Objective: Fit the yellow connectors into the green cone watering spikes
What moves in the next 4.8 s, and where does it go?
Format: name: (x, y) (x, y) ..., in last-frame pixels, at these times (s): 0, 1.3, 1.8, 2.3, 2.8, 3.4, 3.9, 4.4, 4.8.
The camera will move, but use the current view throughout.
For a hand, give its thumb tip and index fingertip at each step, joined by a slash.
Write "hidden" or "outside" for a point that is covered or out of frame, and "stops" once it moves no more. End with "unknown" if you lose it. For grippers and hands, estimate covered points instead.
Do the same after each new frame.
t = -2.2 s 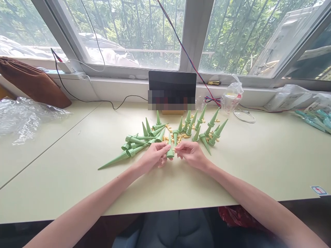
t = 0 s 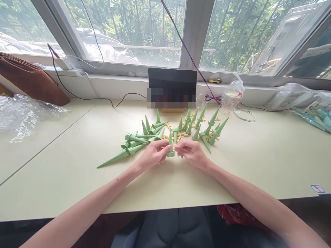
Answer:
left hand: (173, 147)/(170, 155) (173, 146)/(170, 154) (173, 148)/(169, 156) (173, 148)/(171, 152) (172, 145)/(172, 147) (173, 147)/(173, 149) (173, 148)/(172, 152) stops
right hand: (176, 149)/(178, 152) (175, 149)/(177, 154) (176, 149)/(178, 155) (176, 147)/(177, 152) (177, 144)/(178, 143) (177, 144)/(180, 148) (177, 145)/(182, 150) stops

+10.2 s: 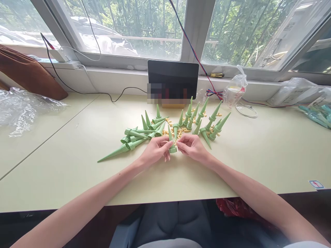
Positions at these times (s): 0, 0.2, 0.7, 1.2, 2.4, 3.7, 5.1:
green cone watering spike: (172, 143) (171, 143) (171, 142) (172, 139) (169, 141) (165, 149) (168, 147)
left hand: (177, 143)/(174, 148) (177, 143)/(177, 147) (177, 142)/(175, 147) (176, 142)/(177, 146) (174, 140)/(171, 145) (168, 141)/(167, 138) (162, 135)/(163, 134)
right hand: (176, 143)/(180, 147) (176, 143)/(179, 148) (176, 144)/(178, 147) (174, 147)/(176, 150) (175, 144)/(176, 146) (179, 138)/(179, 142) (182, 134)/(186, 140)

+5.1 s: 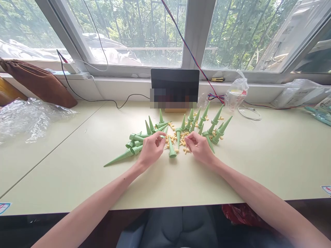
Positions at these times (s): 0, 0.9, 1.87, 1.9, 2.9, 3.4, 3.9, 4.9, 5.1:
small yellow screw plug: hidden hidden (166, 144) (166, 144) (177, 144) (181, 143) (180, 143) hidden hidden
left hand: (166, 139)/(167, 138) (165, 148)/(166, 148) (165, 147)/(166, 149) (165, 147)/(166, 149) (174, 146)/(174, 150) (174, 145)/(173, 148) (174, 147)/(174, 150) (178, 152)/(175, 151) (177, 154)/(175, 151)
right hand: (185, 138)/(189, 143) (183, 141)/(187, 145) (183, 141)/(186, 145) (183, 140)/(186, 145) (180, 146)/(177, 147) (182, 142)/(180, 147) (181, 143)/(181, 149) (184, 140)/(182, 140) (184, 139)/(183, 139)

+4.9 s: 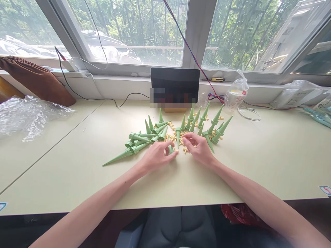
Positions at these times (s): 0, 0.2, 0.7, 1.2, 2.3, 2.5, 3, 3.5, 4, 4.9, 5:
green cone watering spike: (171, 149) (171, 149) (172, 140) (170, 139) (172, 138) (172, 139) stops
yellow valve connector: (176, 150) (176, 150) (178, 144) (174, 139) (178, 143) stops
left hand: (177, 152)/(175, 151) (177, 153)/(175, 150) (175, 148)/(175, 141) (174, 146)/(172, 136) (177, 147)/(175, 139) stops
right hand: (184, 140)/(182, 140) (184, 139)/(182, 139) (185, 138)/(183, 139) (183, 141)/(182, 141) (181, 144)/(179, 142) (180, 145)/(179, 143) (180, 145)/(180, 144) (179, 145)/(179, 144) (179, 147)/(179, 146) (179, 146)/(178, 146) (179, 145)/(179, 149)

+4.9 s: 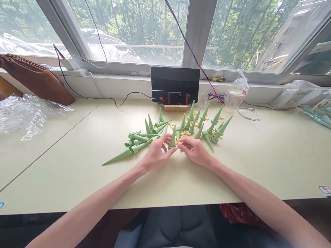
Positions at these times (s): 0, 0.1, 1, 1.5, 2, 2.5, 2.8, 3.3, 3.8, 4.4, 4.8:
left hand: (177, 148)/(175, 140) (177, 148)/(175, 140) (177, 149)/(176, 141) (177, 148)/(176, 140) (177, 147)/(175, 140) (177, 149)/(177, 142) (178, 148)/(177, 143) (177, 146)/(176, 144) (177, 147)/(178, 145) stops
right hand: (179, 146)/(178, 146) (179, 145)/(179, 148) (180, 144)/(184, 153) (180, 145)/(181, 152) (179, 146)/(179, 147) (180, 144)/(184, 154) (181, 144)/(185, 154) (178, 148)/(179, 146) (179, 147)/(180, 150) stops

